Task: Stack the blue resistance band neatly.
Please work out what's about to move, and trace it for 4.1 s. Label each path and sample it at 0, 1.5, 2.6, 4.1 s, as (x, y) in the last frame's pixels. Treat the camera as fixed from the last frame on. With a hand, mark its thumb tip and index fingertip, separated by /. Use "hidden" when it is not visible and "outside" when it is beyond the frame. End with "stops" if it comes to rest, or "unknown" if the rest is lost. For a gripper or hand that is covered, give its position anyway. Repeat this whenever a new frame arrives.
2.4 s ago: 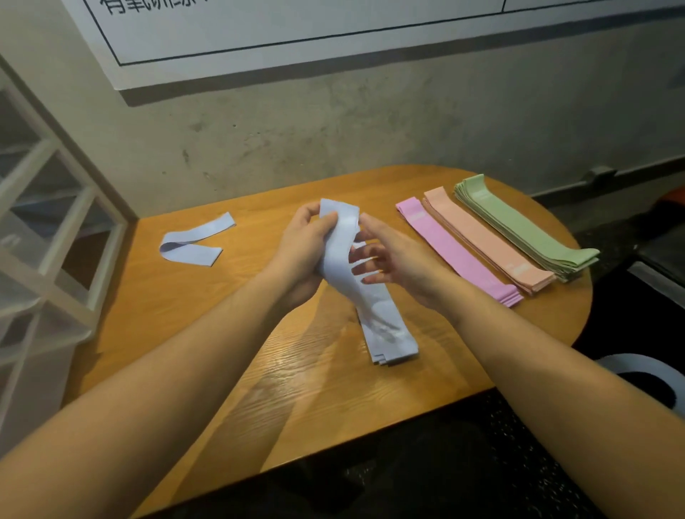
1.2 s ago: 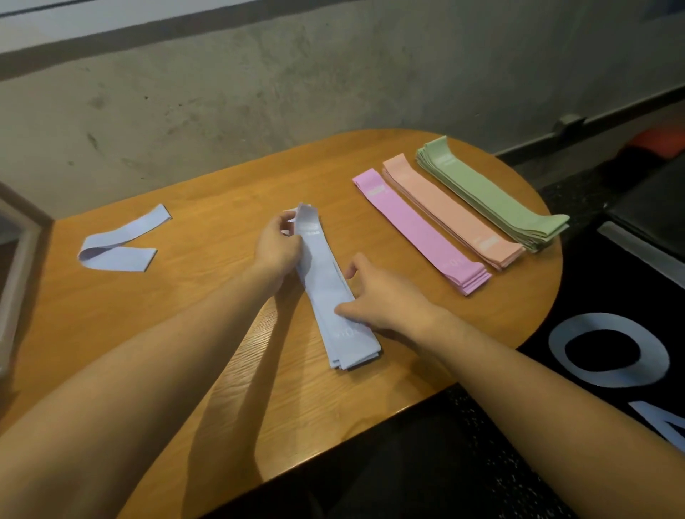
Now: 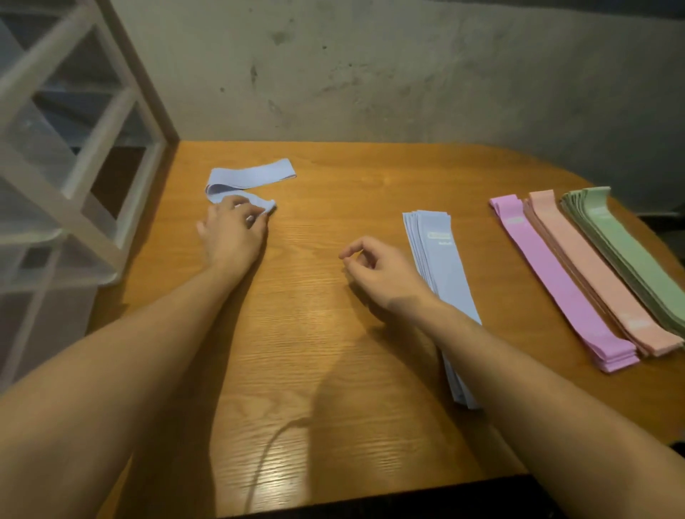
blue resistance band: (223, 182) (483, 327) (462, 305) hidden
stack of blue resistance bands: (446, 291) (446, 291) (446, 291) (400, 300)
left hand: (263, 213)/(263, 213) (459, 107)/(451, 175) (434, 199)/(426, 208) (348, 254)/(362, 233)
right hand: (349, 257)/(343, 260) (458, 308)/(441, 302) (471, 347)/(476, 324) (440, 346)/(446, 317)

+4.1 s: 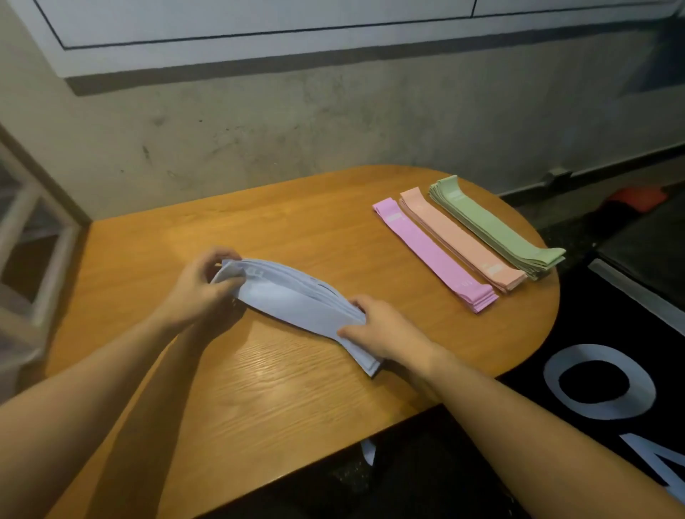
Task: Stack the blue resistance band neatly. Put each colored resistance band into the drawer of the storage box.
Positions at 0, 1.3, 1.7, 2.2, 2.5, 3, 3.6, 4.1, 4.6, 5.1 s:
stack of blue resistance bands: (300, 302) (282, 317) (285, 309) (371, 274) (396, 269) (400, 268) (319, 251) stops
left hand: (244, 275)/(247, 254) (201, 326)/(214, 297) (207, 297)/(210, 278) (316, 220)/(315, 206) (352, 214)/(349, 206) (356, 214)/(343, 202) (226, 298)/(230, 285) outside outside outside
right hand: (339, 329)/(343, 305) (363, 327)/(339, 294) (369, 320)/(354, 295) (426, 305)/(419, 288) (439, 306)/(436, 292) (447, 296)/(452, 280) (293, 319)/(289, 311) outside outside outside

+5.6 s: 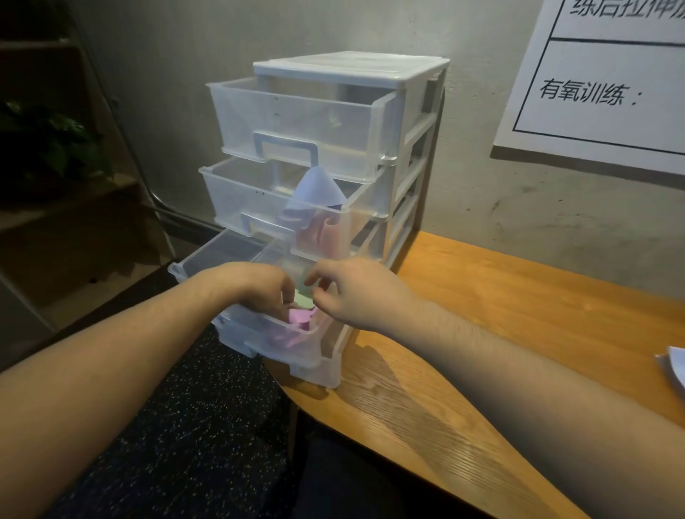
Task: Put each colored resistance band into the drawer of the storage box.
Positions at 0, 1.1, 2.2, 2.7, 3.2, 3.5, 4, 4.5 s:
pink resistance band: (298, 324) (400, 223) (638, 417) outside outside outside outside outside
green resistance band: (302, 299) (354, 230) (484, 385) stops
left hand: (292, 322)/(291, 311) (372, 171)/(364, 193) (591, 368)/(594, 340) (663, 393)/(675, 368) outside outside outside outside
right hand: (314, 282)/(304, 276) (421, 195)/(421, 204) (623, 363)/(604, 349) outside outside outside outside outside

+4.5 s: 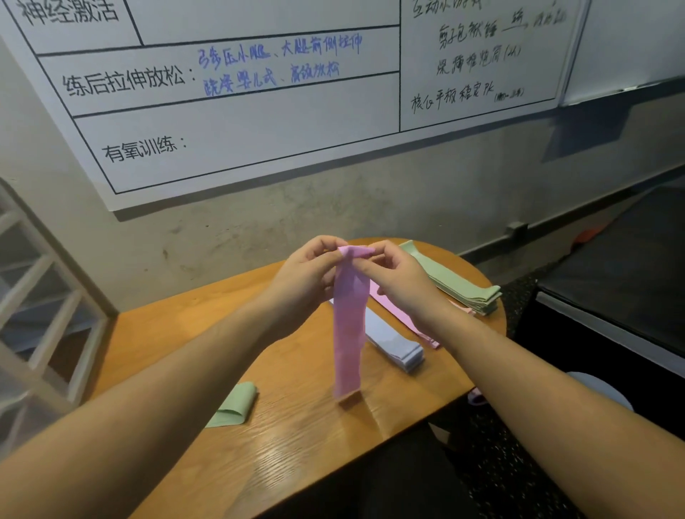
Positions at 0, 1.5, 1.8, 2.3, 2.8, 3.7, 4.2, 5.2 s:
pink resistance band: (349, 321) (393, 298) stops
green resistance band: (233, 406) (233, 406) (233, 406) (233, 406) (233, 406) (211, 376) (254, 310) (418, 258)
left hand: (350, 252)/(353, 253) (354, 258)/(355, 258) (359, 266)/(354, 266) (324, 277)/(325, 272) (227, 361)/(220, 354) (216, 327)/(220, 317) (226, 238)/(227, 240) (373, 227)/(373, 223)
right hand: (354, 257)/(357, 258) (428, 315)/(424, 305) (435, 324)/(433, 321) (384, 317)/(382, 313) (273, 362)/(272, 359) (230, 382)/(232, 365) (239, 335)/(257, 299) (463, 278)/(458, 277)

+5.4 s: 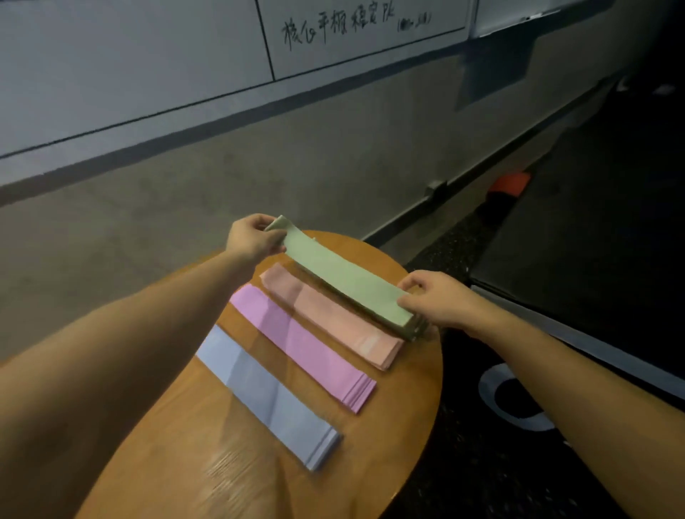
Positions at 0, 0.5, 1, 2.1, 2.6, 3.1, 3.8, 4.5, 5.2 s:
green resistance band: (342, 274) (361, 286) stops
left hand: (282, 235)/(281, 231) (312, 248)/(306, 243) (296, 250)/(287, 234) unknown
right hand: (400, 298)/(394, 295) (408, 311)/(414, 300) (361, 287)/(367, 278) unknown

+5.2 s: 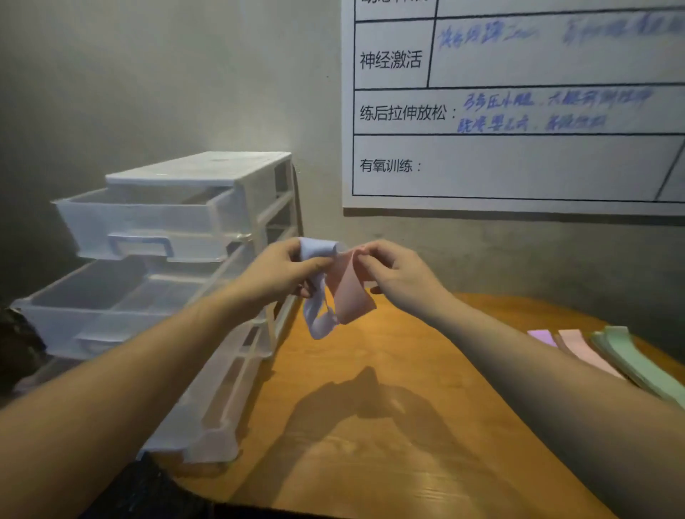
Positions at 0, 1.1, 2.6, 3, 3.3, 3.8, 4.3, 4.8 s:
peach resistance band: (349, 287) (462, 373) (644, 368) (639, 379) (634, 389) (634, 395) stops
blue resistance band: (316, 284) (369, 393) stops
left hand: (331, 261)/(332, 257) (442, 338)/(439, 328) (595, 303)/(596, 303) (580, 324)/(578, 318) (582, 333)/(584, 329) (569, 329)/(569, 324) (481, 333)/(479, 329) (397, 356)/(385, 350)
right hand: (361, 255)/(351, 259) (470, 335)/(463, 330) (683, 424)/(678, 403) outside outside outside (575, 392)/(569, 380) (452, 380)/(446, 371)

